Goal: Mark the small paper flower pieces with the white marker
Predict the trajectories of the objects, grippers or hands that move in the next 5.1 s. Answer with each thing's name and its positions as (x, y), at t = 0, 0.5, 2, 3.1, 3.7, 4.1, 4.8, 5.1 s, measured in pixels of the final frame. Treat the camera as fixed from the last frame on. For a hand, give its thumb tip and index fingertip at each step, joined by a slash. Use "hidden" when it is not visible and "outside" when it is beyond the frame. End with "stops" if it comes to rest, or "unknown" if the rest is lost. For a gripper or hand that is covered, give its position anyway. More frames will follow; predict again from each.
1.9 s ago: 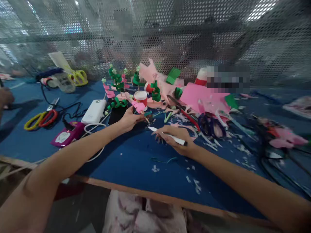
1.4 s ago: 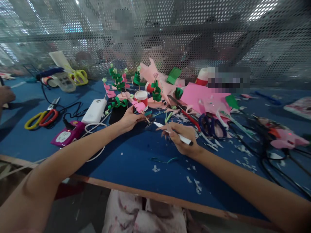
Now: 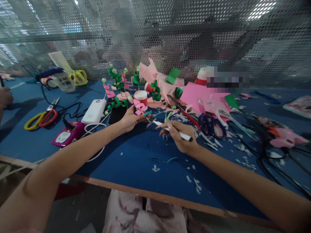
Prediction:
white marker: (173, 131) (172, 132) (170, 134) (170, 137) (171, 135) (169, 138) stops
right hand: (168, 126)/(159, 128) (167, 128)/(158, 130) (162, 133)/(165, 141) (164, 134)/(169, 143) (166, 134)/(172, 143) (164, 135)/(171, 144) stops

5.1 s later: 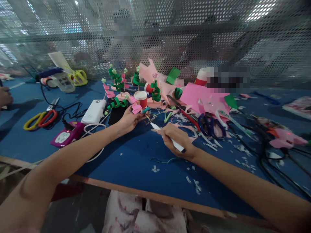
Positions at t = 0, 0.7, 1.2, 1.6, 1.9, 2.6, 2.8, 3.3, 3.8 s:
white marker: (168, 137) (172, 134) (174, 131) (174, 130) (177, 129) stops
pink spiral paper flower: (136, 107) (135, 107) (135, 106) (136, 105) (138, 104) (141, 101) (141, 100) (138, 102) (138, 102)
left hand: (143, 116)/(141, 105) (143, 113)/(141, 104) (144, 113)/(141, 102) (144, 115)/(141, 104) (145, 112)/(139, 106) (143, 109)/(133, 106) (143, 108)/(133, 104) (128, 104)/(123, 93) unknown
right hand: (164, 134)/(169, 143) (166, 130)/(171, 139) (169, 126)/(172, 136) (169, 124)/(173, 134) (173, 123)/(175, 133) (171, 120)/(171, 131) stops

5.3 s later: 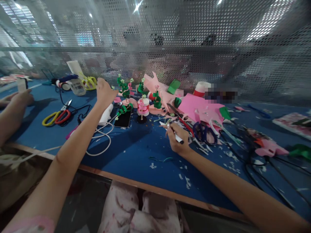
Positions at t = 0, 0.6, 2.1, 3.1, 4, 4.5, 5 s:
white marker: (173, 134) (175, 134) (185, 131) (176, 138) (172, 142) (174, 140) (175, 139)
right hand: (168, 127)/(167, 134) (169, 127)/(167, 134) (177, 125)/(174, 129) (166, 135)/(161, 134) (162, 139)/(157, 139) (164, 138)/(159, 136) (165, 137)/(159, 136)

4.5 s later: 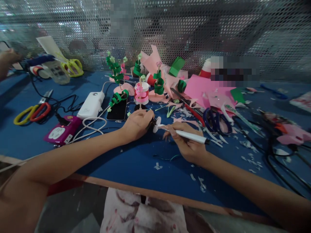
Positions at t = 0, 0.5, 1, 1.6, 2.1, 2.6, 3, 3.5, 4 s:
white marker: (184, 134) (185, 133) (185, 134) (181, 137) (192, 131) (187, 129) (187, 122) (184, 122) (182, 120)
pink spiral paper flower: (154, 124) (155, 122) (154, 123) (154, 123) (155, 119) (156, 121) (156, 119) stops
left hand: (148, 120)/(153, 119) (148, 120)/(153, 119) (148, 121)/(154, 119) (149, 120)/(152, 119) (146, 120)/(151, 113) (146, 119)/(151, 116) (145, 118)/(152, 115) (143, 118)/(152, 114) (145, 115)/(151, 112)
right hand: (171, 131)/(164, 130) (171, 131)/(164, 130) (171, 131)/(163, 130) (168, 134)/(160, 133) (179, 130)/(172, 125) (177, 128)/(170, 126) (177, 120)/(172, 120) (175, 120)/(169, 122) (174, 119)/(168, 121)

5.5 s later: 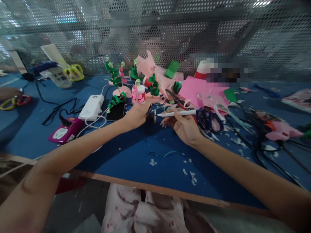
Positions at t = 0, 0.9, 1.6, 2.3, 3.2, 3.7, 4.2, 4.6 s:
white marker: (177, 113) (177, 116) (176, 120) (177, 117) (176, 118) (178, 117) stops
left hand: (143, 114)/(151, 108) (142, 117)/(148, 114) (143, 115)/(154, 107) (143, 114)/(155, 105) (144, 113)/(156, 103) stops
right hand: (173, 110)/(169, 113) (173, 112)/(168, 116) (169, 118)/(164, 120) (171, 115)/(166, 116) (168, 117)/(164, 119) (173, 114)/(167, 116) (174, 113)/(169, 114) (174, 113)/(169, 114)

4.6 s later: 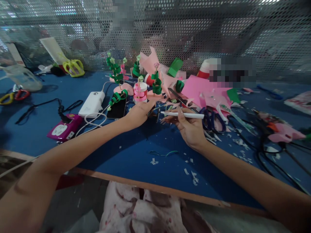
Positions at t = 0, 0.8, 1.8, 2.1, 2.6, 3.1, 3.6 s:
left hand: (145, 112)/(160, 101) (145, 113)/(152, 109) (144, 115)/(151, 110) (143, 115)/(151, 109) (145, 115)/(152, 109) (145, 113)/(156, 103) (146, 113)/(159, 99)
right hand: (178, 112)/(172, 113) (178, 116)/(173, 120) (177, 114)/(170, 114) (178, 112)/(171, 113) (174, 117)/(168, 117) stops

